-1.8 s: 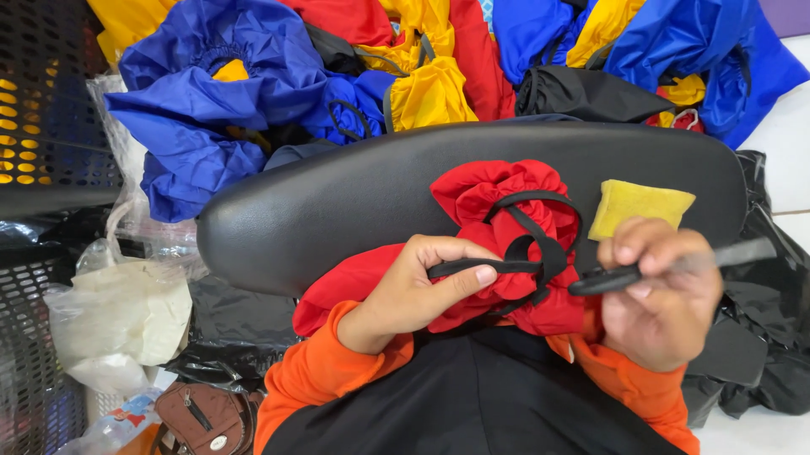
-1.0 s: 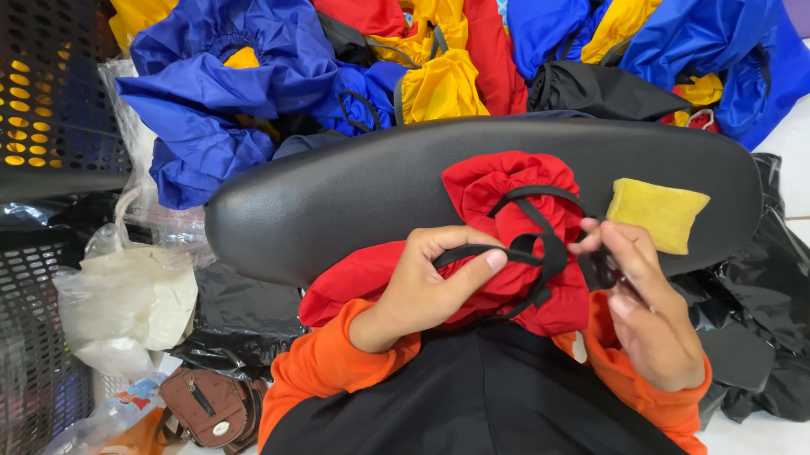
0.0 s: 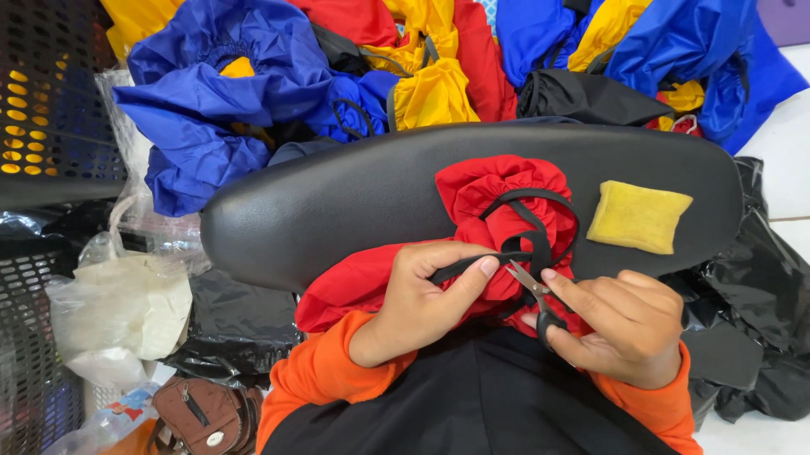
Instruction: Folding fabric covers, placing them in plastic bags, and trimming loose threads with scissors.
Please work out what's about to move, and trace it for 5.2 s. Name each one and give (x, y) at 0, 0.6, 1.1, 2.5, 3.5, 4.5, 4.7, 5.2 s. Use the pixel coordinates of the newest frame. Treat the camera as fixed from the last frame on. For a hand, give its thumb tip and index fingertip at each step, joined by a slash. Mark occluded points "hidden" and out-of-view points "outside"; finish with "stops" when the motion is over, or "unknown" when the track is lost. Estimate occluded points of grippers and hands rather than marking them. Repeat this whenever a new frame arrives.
black-handled scissors: (540, 293) (533, 287) (535, 292) (537, 303) (546, 296) (552, 308) (543, 298) (541, 293)
right hand: (549, 314)/(551, 275) (524, 295)/(543, 270) (546, 300)/(547, 276) (525, 318)/(545, 292) (564, 303)/(557, 283) (530, 324)/(562, 290) (534, 309)/(557, 289) (541, 306)/(558, 283)

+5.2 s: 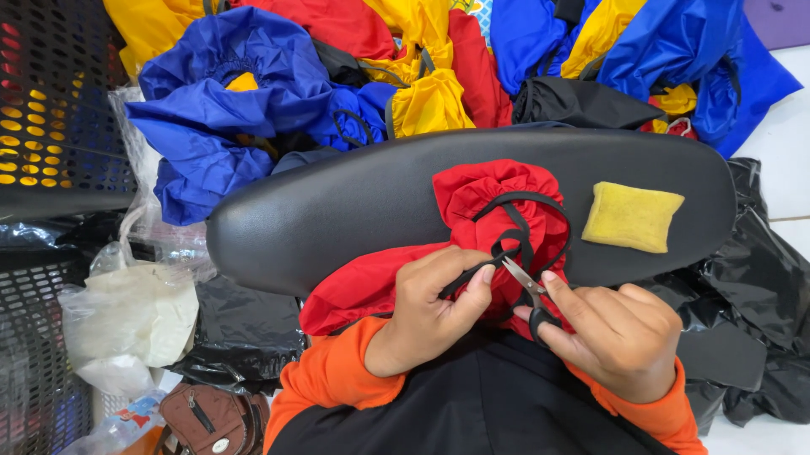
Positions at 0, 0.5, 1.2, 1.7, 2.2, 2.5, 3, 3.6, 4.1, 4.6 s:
red fabric cover with black elastic trim: (485, 236) (484, 237) (487, 239) (485, 237) (484, 237) (484, 236) (483, 235) (488, 244) (508, 278) (543, 285)
black-handled scissors: (533, 291) (533, 294) (527, 315) (520, 302) (517, 293) (518, 289) (520, 288) (587, 264) (714, 293) (764, 296)
left hand: (488, 270)/(495, 265) (491, 276)/(492, 275) (487, 275)/(491, 278) (490, 275)/(492, 273) (486, 268)/(492, 268) (489, 265)/(497, 265) (489, 262)/(495, 262) (506, 287)/(508, 291) (412, 281)/(431, 272) (465, 262)/(461, 219)
right hand: (534, 303)/(549, 280) (526, 307)/(547, 283) (500, 348)/(529, 300) (496, 322)/(530, 291) (500, 306)/(529, 283) (509, 296)/(532, 278) (518, 288)/(533, 277) (541, 285)/(566, 247) (654, 290)/(697, 273) (721, 283)/(742, 277)

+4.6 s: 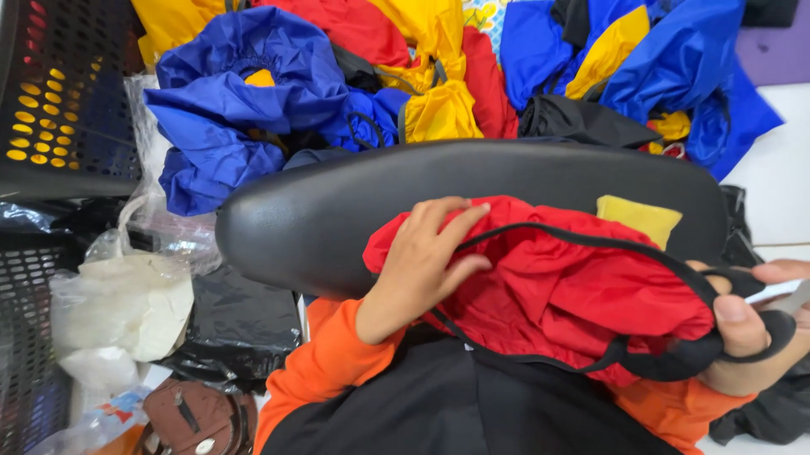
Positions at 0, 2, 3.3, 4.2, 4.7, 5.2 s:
red fabric cover with black elastic trim: (557, 288) (481, 229) (477, 168) (476, 179) (476, 138) (498, 133)
black-handled scissors: (766, 307) (718, 150) (662, 85) (515, 156) (673, 119) (698, 71)
left hand: (485, 261)/(484, 219) (411, 148)/(430, 141) (405, 67)/(410, 96) (488, 138)/(498, 134) (379, 111)/(404, 59) (364, 89)/(373, 100)
right hand: (725, 293)/(744, 289) (667, 192)/(689, 122) (627, 105)/(648, 79) (494, 193)/(496, 135) (647, 150)/(659, 102) (677, 107)/(669, 71)

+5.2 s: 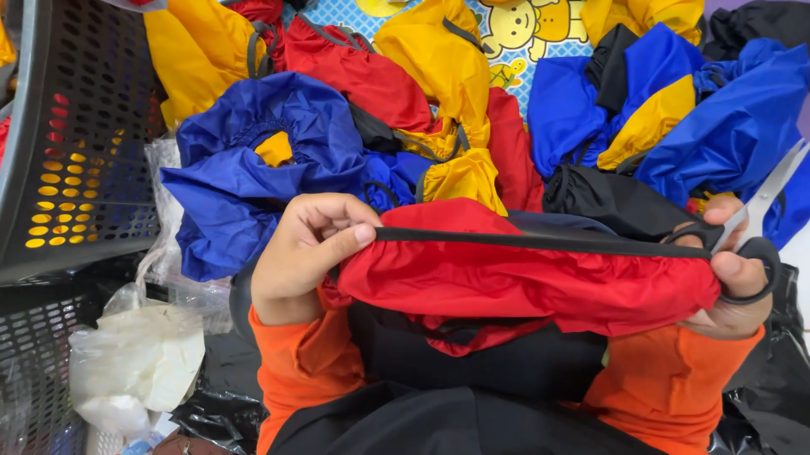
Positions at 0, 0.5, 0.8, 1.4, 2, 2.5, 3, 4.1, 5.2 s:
red fabric cover with black elastic trim: (513, 278) (521, 254) (476, 250) (498, 254) (505, 301) (489, 283) (485, 285) (480, 291) (485, 275)
black-handled scissors: (747, 227) (730, 215) (542, 265) (664, 258) (696, 236) (639, 210) (577, 284) (546, 240) (538, 290)
left hand: (369, 230)/(379, 236) (452, 230)/(460, 232) (505, 279)/(515, 278) (408, 256)/(435, 234) (438, 265)/(454, 266) (445, 240)/(454, 244) (482, 241)/(480, 230) (503, 294)/(516, 254) (469, 269)/(490, 256)
right hand: (719, 261)/(712, 219) (668, 200)/(732, 190) (511, 285)/(521, 258) (617, 287)/(642, 241) (673, 274)/(669, 234) (596, 224)/(632, 194) (522, 302)/(557, 251) (525, 270)/(520, 245) (529, 294)/(538, 263)

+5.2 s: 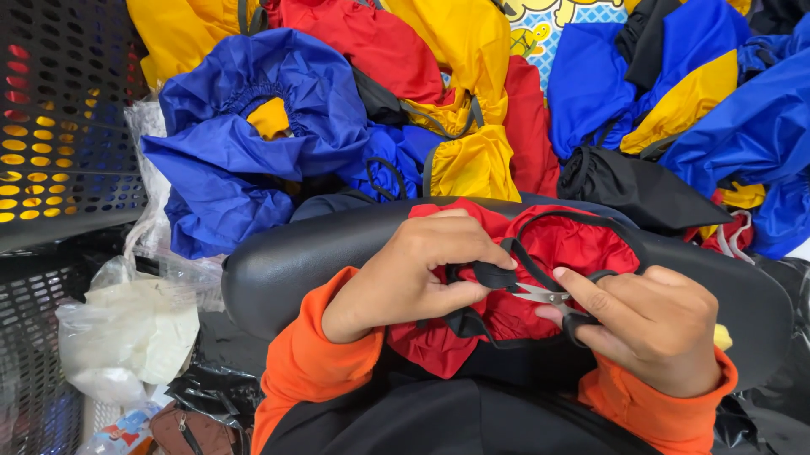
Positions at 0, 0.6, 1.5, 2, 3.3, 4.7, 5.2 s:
black-handled scissors: (559, 300) (552, 298) (589, 302) (584, 294) (621, 300) (553, 289) (555, 289)
left hand: (487, 279)/(513, 268) (490, 288)/(506, 274) (501, 306)/(524, 266) (502, 302)/(522, 269) (530, 305)/(533, 287) (494, 284)/(501, 276) (492, 284)/(501, 276)
right hand: (548, 303)/(561, 271) (584, 289)/(559, 271) (540, 346)/(570, 268) (535, 317)/(566, 251) (557, 293)/(581, 260) (536, 308)/(557, 272) (540, 301)/(560, 274)

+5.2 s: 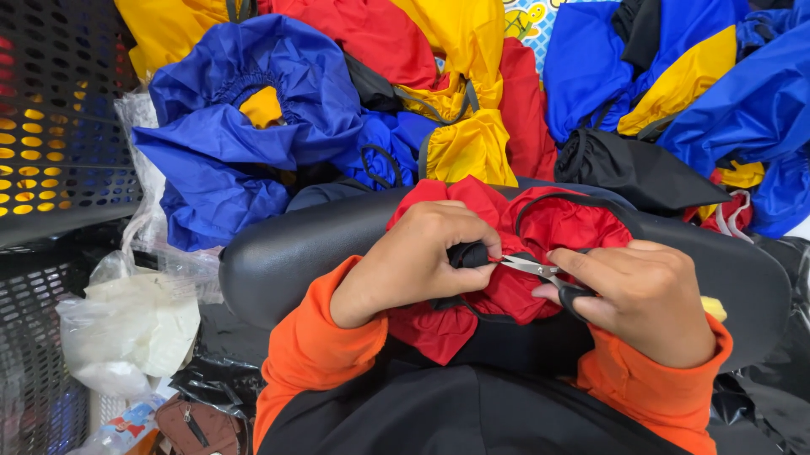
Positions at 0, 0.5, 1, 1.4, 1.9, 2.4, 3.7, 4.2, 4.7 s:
red fabric cover with black elastic trim: (504, 263) (502, 263) (500, 265) (499, 269) (507, 267) (506, 267) (523, 186) (516, 186) (506, 185)
black-handled scissors: (551, 273) (547, 269) (553, 271) (603, 261) (628, 275) (658, 279) (574, 307) (603, 289) (655, 253)
left hand: (487, 270)/(496, 261) (484, 264)/(491, 257) (482, 268)/(490, 258) (510, 277)/(517, 249) (500, 245)/(525, 247) (501, 236)/(518, 223) (514, 230)/(449, 125) (506, 229)/(450, 124) (516, 232)/(455, 134)
right hand: (536, 286)/(556, 258) (555, 267)/(558, 257) (535, 282)/(557, 256) (532, 282)/(579, 218) (568, 267)/(604, 234) (578, 285)/(614, 253) (525, 289)/(551, 272) (538, 290)/(569, 261) (580, 263)/(611, 238)

